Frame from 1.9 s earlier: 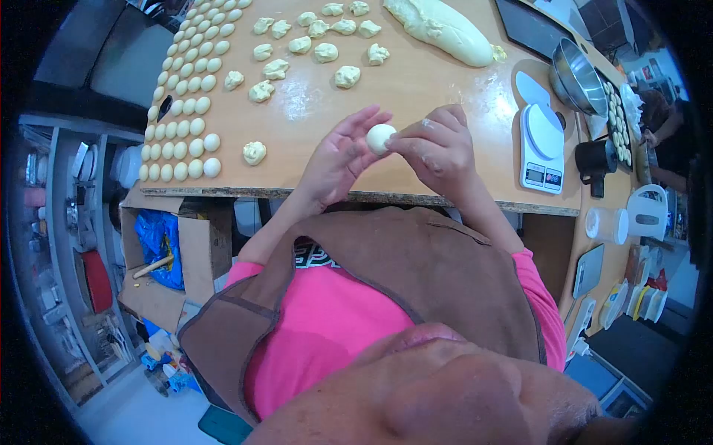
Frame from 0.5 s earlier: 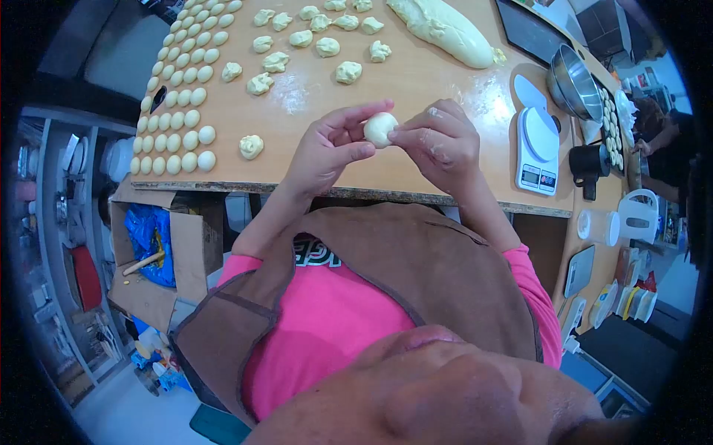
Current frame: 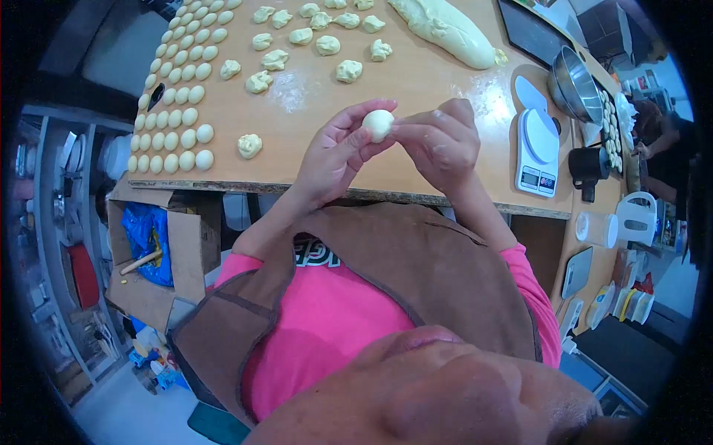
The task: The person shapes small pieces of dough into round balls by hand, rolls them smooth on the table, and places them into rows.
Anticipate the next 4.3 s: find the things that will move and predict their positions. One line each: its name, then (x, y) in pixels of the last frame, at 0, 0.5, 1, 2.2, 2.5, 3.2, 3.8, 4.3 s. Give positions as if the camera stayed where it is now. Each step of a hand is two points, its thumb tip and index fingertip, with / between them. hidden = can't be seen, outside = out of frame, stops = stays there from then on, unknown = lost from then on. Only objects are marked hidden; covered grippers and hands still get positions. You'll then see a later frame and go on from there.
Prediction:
small dough ball: (378, 125) (378, 120) (387, 123) (384, 124) (385, 132) (396, 123) stops
left hand: (365, 120)/(382, 98) (351, 98)/(400, 103) (369, 113)/(389, 90) (367, 128)/(378, 96) (362, 120)/(389, 100) (377, 127)/(386, 86) (383, 130)/(389, 94) (380, 136)/(385, 96)
right hand: (401, 134)/(394, 126) (397, 129)/(390, 121) (409, 132)/(402, 126) (408, 128)/(409, 120) (408, 137)/(401, 131) (414, 135)/(405, 129) (413, 128)/(412, 121) (408, 125)/(415, 111)

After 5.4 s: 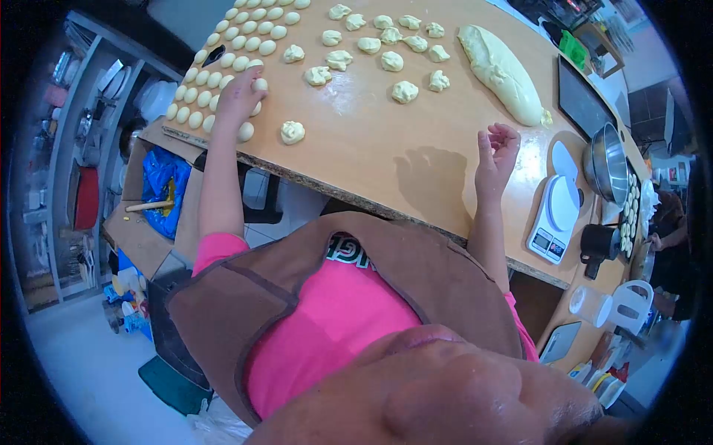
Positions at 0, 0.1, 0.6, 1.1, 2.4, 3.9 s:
small dough piece: (293, 53) (293, 53) (293, 53) hidden (460, 159) hidden
left hand: (265, 89)/(259, 65) (267, 89)/(261, 66) (277, 74)/(272, 45) (318, 20)/(321, 4) (336, 113)/(318, 83) (349, 110)/(345, 83)
right hand: (480, 130)/(494, 123) (481, 130)/(494, 124) (479, 130)/(490, 125) (480, 131)/(494, 124) (458, 144)/(463, 134) (453, 185)/(459, 180)

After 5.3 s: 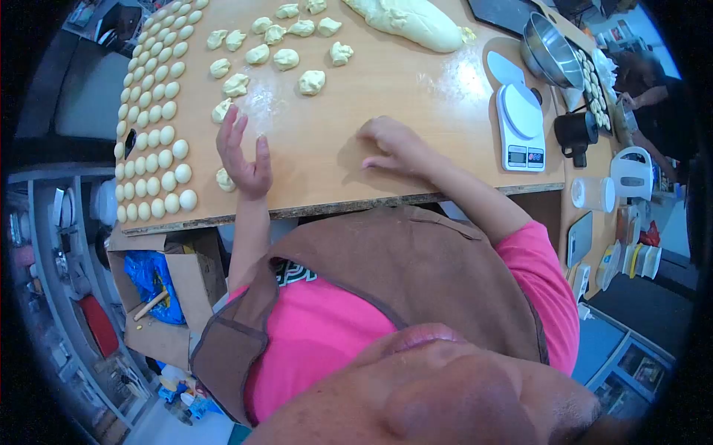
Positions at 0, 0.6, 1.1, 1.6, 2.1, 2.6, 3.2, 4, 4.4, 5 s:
small dough piece: hidden (391, 141) hidden hidden hidden hidden hidden (406, 124) (404, 123) (406, 141)
left hand: (262, 132)/(245, 112) (271, 137)/(256, 116) (268, 136)/(254, 115) (266, 130)/(254, 109) (273, 130)/(259, 108) (270, 129)/(257, 108) (268, 133)/(258, 111) (271, 129)/(261, 109) stops

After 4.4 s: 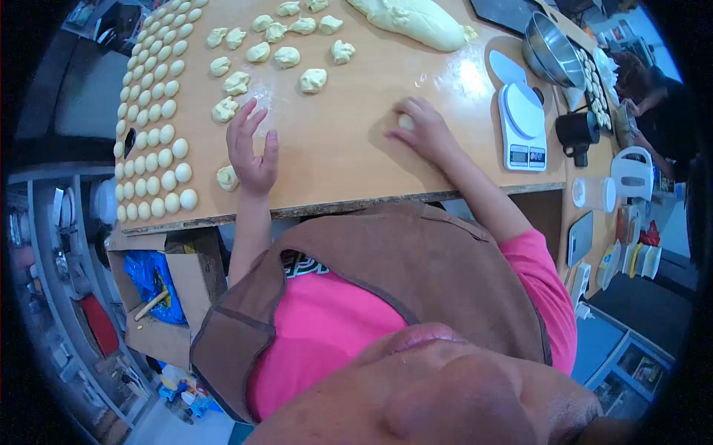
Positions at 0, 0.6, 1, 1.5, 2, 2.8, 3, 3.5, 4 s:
small dough piece: (407, 122) (408, 140) (411, 141) (417, 158) (370, 161) (360, 144) (244, 115) (180, 126) (182, 124)
left hand: (271, 127)/(263, 108) (274, 131)/(266, 111) (270, 132)/(262, 114) (290, 145)/(275, 117) (347, 147)/(378, 131) (338, 136)/(353, 118) (225, 117)/(229, 100) (180, 126)/(171, 106) (232, 109)/(213, 94)
right hand: (390, 130)/(398, 108) (397, 152)/(402, 128) (399, 155)/(403, 128) (407, 166)/(420, 139) (380, 193)/(396, 170) (389, 144)/(383, 129) (399, 121)/(406, 95) (409, 110)/(425, 85) (405, 110)/(418, 87)

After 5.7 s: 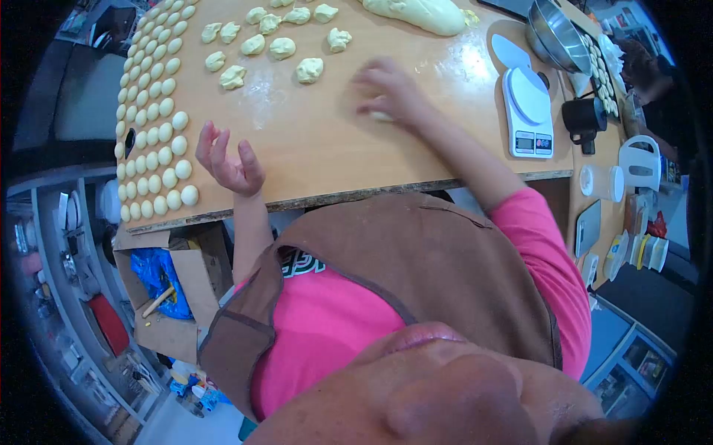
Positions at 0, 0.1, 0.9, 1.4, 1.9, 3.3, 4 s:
small dough piece: (381, 115) (368, 135) hidden hidden hidden (388, 124) hidden
left hand: (245, 140)/(224, 128) (237, 144)/(217, 134) (240, 139)/(221, 127) (241, 140)/(223, 129) (248, 138)/(231, 126) (253, 138)/(239, 121) (258, 133)/(243, 118)
right hand: (370, 109)/(368, 96) (357, 161)/(357, 144) (362, 158)/(358, 144) (390, 150)/(384, 133) (352, 135)/(353, 118) (396, 107)/(390, 87) (375, 114)/(371, 87)

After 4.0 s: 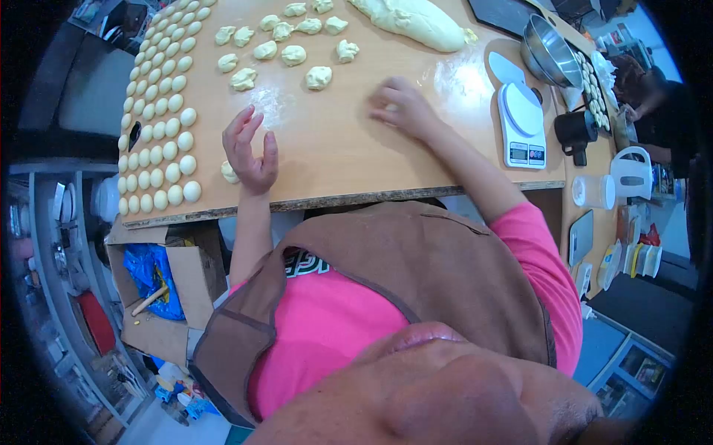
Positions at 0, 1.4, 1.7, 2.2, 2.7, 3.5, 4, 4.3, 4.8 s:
small dough piece: hidden (400, 113) (410, 129) (397, 122) (403, 124) (414, 127) (410, 119) (408, 115) (404, 133)
right hand: (378, 122)/(377, 97) (385, 118)/(391, 111) (391, 132)/(399, 120) (387, 128)/(393, 108) (396, 140)/(394, 133) (395, 129)/(402, 118) (384, 123)/(396, 112) (393, 121)/(403, 109) (388, 139)/(396, 119)

